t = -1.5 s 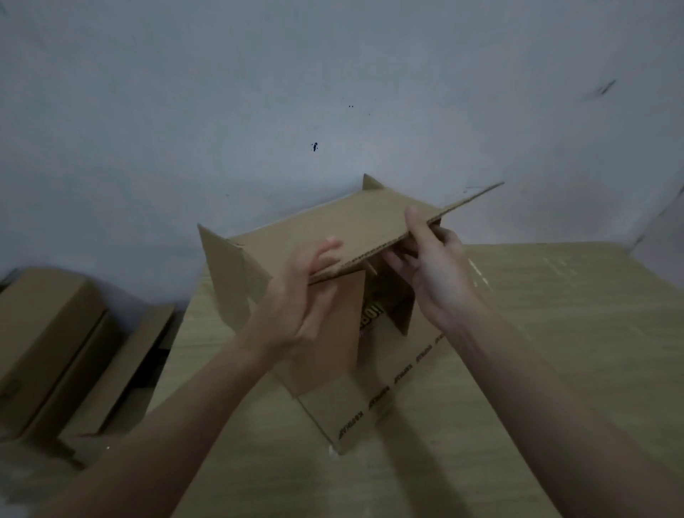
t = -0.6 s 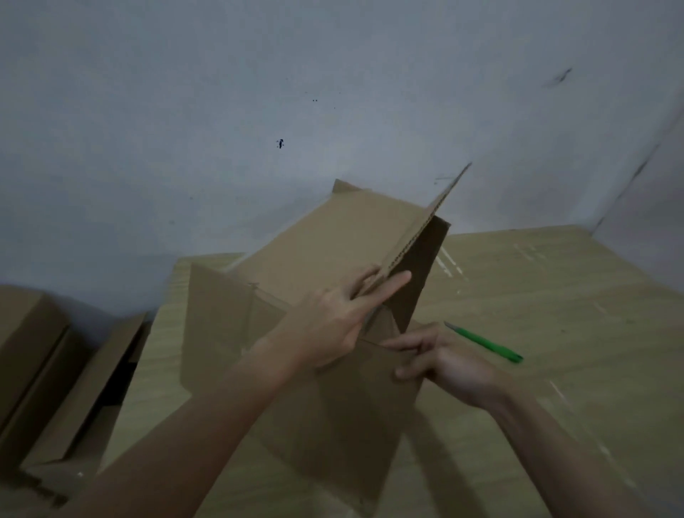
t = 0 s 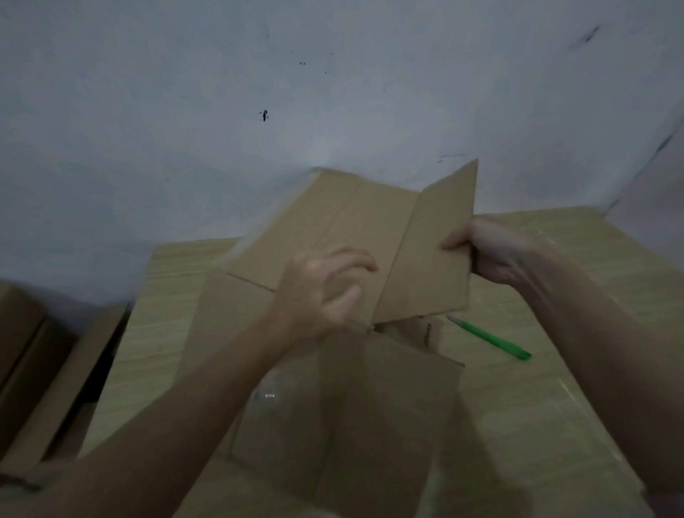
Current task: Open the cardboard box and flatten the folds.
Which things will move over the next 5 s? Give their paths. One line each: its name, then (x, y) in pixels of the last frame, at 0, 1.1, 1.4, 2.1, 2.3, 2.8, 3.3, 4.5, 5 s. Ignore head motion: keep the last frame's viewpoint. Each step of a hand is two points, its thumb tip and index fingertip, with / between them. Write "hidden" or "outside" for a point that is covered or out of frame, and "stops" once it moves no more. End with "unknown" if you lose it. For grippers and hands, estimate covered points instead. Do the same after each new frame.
brown cardboard box with tape patch: (331, 331) (319, 371) (317, 375) (321, 373) (322, 369) (321, 374) (329, 383) (594, 306) (592, 318)
left hand: (361, 278)/(374, 272) (292, 274)/(275, 253) (292, 300)/(278, 278) (259, 346)/(237, 318) (259, 344)/(235, 320) (234, 357)/(200, 340) (237, 353)/(228, 333) (595, 270)/(566, 250) (586, 298)/(554, 285)
right hand: (439, 246)/(428, 229) (331, 272)/(346, 249) (318, 294)/(336, 272) (359, 332)/(378, 305) (358, 331)/(375, 304) (366, 340)/(405, 334) (407, 339)/(423, 334) outside (665, 289)/(634, 274)

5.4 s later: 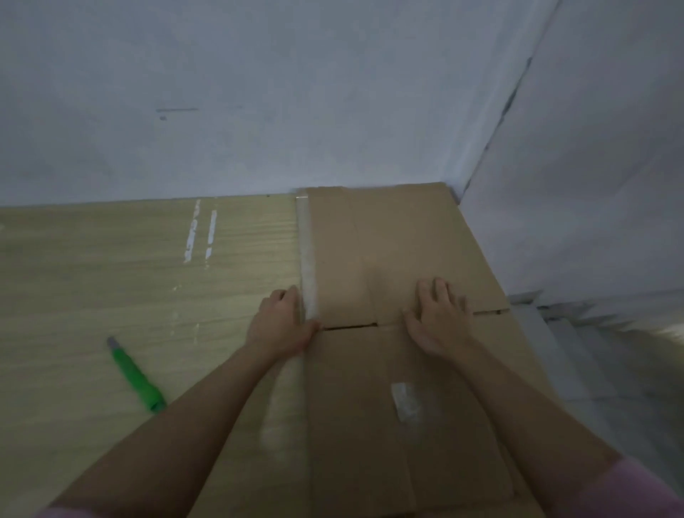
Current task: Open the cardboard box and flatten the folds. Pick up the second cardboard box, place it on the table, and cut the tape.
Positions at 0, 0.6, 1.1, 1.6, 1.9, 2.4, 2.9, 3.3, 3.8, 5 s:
brown cardboard box with tape patch: (404, 336) (401, 260) stops
left hand: (320, 315)/(297, 293) outside outside outside outside outside outside outside outside outside
right hand: (404, 306)/(421, 277) (55, 232)/(129, 196) outside outside outside outside outside outside outside outside

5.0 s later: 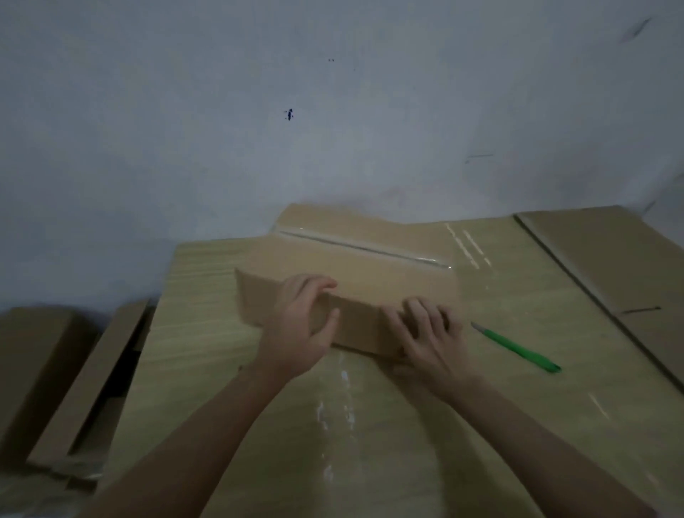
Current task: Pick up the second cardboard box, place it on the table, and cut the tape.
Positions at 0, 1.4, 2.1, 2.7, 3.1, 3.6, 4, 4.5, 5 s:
brown cardboard box with taped seam: (353, 280) (324, 327) (328, 319) (328, 319) (335, 326) (340, 326) (333, 318) (347, 304) (345, 299)
green utility knife: (517, 348) (284, 248) (276, 243) (279, 252) (288, 261) (342, 310) (350, 313) (390, 321) (422, 341)
left hand: (335, 305)/(333, 285) (261, 269)/(251, 238) (266, 262)/(255, 234) (273, 263)/(255, 241) (281, 268)/(260, 245) (280, 271)/(262, 250) (347, 337)/(337, 295) (350, 310)/(341, 278) (352, 302)/(341, 271)
right hand: (391, 356)/(393, 302) (292, 257)/(285, 248) (279, 246)/(275, 231) (285, 258)/(276, 241) (294, 260)/(294, 254) (339, 302)/(338, 299) (349, 319)/(348, 302) (395, 315)/(388, 307) (452, 353)/(416, 322)

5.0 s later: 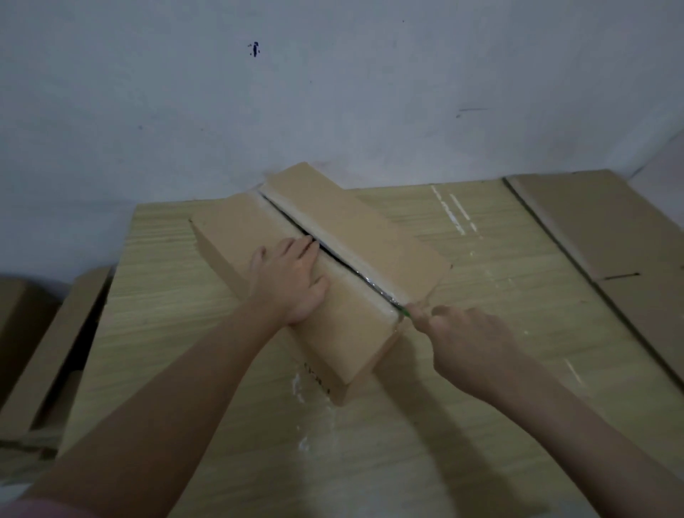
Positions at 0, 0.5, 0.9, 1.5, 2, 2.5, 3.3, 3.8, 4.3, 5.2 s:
brown cardboard box with taped seam: (323, 267) (310, 262) (291, 259) (291, 257) (289, 257) (285, 257) (302, 271) (325, 260) (331, 265) (324, 250)
green utility knife: (404, 312) (400, 304) (413, 303) (399, 292) (395, 300) (398, 315) (439, 302) (386, 287) (390, 285) (401, 278)
left hand: (330, 271)/(319, 237) (380, 315)/(348, 260) (373, 301)/(332, 253) (377, 294)/(331, 256) (376, 294)/(331, 256) (378, 294)/(331, 258) (409, 305)/(346, 274) (337, 306)/(321, 304) (325, 308)/(333, 296) (343, 303)/(349, 290)
right hand: (435, 325)/(399, 292) (420, 331)/(394, 299) (412, 321)/(398, 297) (402, 306)/(389, 286) (404, 312)/(393, 292) (396, 330)/(388, 334) (436, 318)/(423, 307) (367, 318)/(377, 301) (370, 317)/(390, 310) (376, 285)/(385, 288)

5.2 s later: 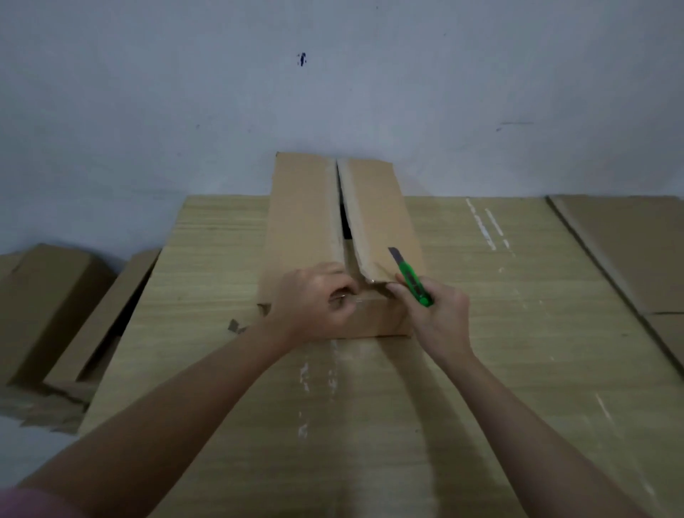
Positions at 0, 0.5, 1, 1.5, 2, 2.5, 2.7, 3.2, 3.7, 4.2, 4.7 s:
brown cardboard box with taped seam: (340, 244) (344, 253) (374, 288) (308, 275) (297, 279) (310, 254) (310, 247) stops
green utility knife: (413, 280) (426, 271) (469, 242) (430, 259) (418, 257) (433, 270) (399, 318) (395, 305) (395, 292) (391, 294) (385, 295)
left hand: (351, 295)/(359, 285) (365, 300)/(346, 302) (300, 263)/(294, 247) (383, 350)/(354, 304) (377, 354)/(354, 305) (366, 318)/(360, 263) (373, 307)/(360, 254) (367, 301)/(362, 254) (371, 302)/(364, 255) (379, 308)/(374, 261) (373, 304)/(370, 271)
right hand: (387, 283)/(396, 288) (394, 289)/(396, 282) (427, 266)/(478, 261) (394, 294)/(425, 281) (380, 292)/(411, 277) (418, 273)/(400, 289) (396, 312)/(391, 296) (386, 310)/(389, 288) (387, 302)/(390, 281) (393, 304)/(385, 288) (392, 306)/(373, 309)

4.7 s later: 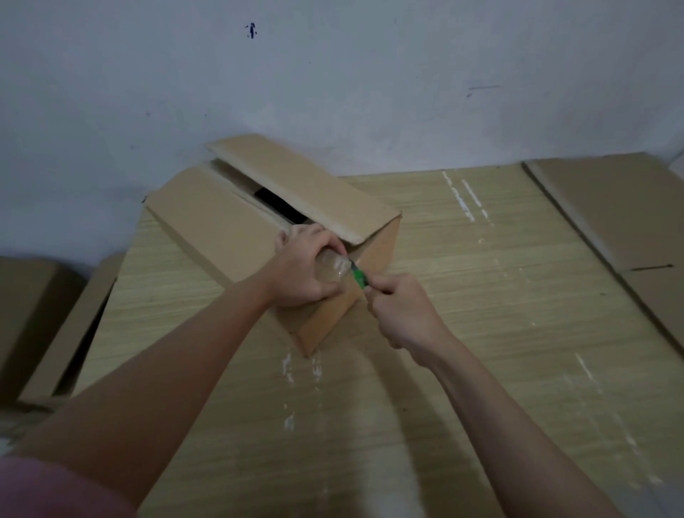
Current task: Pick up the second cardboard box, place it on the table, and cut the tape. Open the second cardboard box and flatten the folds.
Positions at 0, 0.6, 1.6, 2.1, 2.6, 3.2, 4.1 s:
brown cardboard box with taped seam: (278, 231) (286, 235) (287, 237) (290, 241) (291, 223) (266, 256) (256, 272)
green utility knife: (359, 278) (358, 295) (432, 309) (460, 340) stops
left hand: (348, 288)/(345, 254) (344, 292)/(346, 262) (350, 293)/(347, 263) (352, 290)/(345, 262) (300, 275)/(283, 215) (307, 294)/(286, 257) (214, 267)/(202, 217)
right hand: (370, 288)/(350, 293) (367, 303)/(346, 300) (442, 341)/(435, 299) (383, 297)/(363, 280) (363, 214)/(396, 159) (353, 206)/(392, 160) (346, 299)/(381, 268)

